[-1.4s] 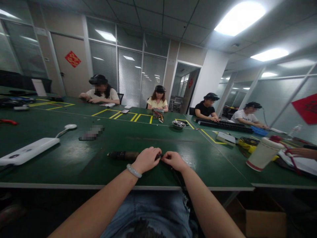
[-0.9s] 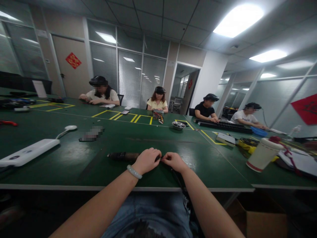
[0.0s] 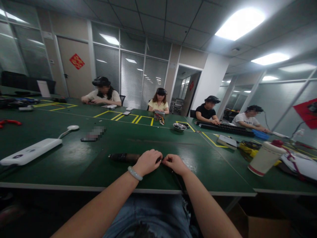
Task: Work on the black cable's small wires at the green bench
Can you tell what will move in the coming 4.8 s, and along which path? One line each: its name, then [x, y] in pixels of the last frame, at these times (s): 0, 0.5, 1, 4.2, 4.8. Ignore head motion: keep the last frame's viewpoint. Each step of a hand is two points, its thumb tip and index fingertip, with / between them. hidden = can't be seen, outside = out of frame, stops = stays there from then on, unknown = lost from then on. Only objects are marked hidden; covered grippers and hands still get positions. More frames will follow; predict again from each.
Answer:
left hand: [160, 161]/[161, 160] [161, 162]/[161, 161] [160, 162]/[160, 160] [164, 164]/[167, 156] [163, 162]/[158, 156]

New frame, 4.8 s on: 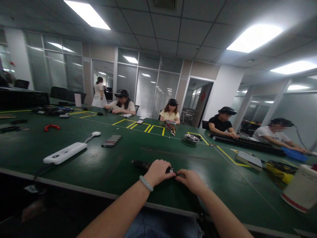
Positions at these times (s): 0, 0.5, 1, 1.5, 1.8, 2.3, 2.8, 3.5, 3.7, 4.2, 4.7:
left hand: [176, 176]/[170, 168] [175, 177]/[170, 167] [175, 179]/[172, 167] [174, 175]/[170, 164] [173, 177]/[169, 165] [175, 178]/[171, 167] [170, 175]/[169, 167] [170, 173]/[171, 169] [171, 173]/[171, 170] stops
right hand: [177, 178]/[178, 177] [193, 197]/[190, 194] [194, 205]/[193, 197] [183, 190]/[187, 190] [184, 191]/[185, 188] [184, 189]/[181, 183] [180, 162]/[179, 159] [174, 178]/[174, 175] [176, 179]/[174, 177] [176, 180]/[176, 178] [177, 170]/[177, 170]

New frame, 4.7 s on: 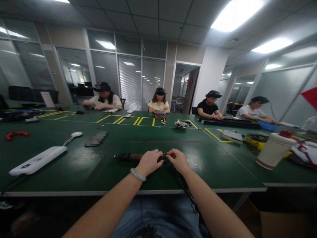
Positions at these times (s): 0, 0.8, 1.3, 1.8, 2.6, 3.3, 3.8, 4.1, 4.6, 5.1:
right hand: [168, 156]/[168, 156] [166, 162]/[166, 161] stops

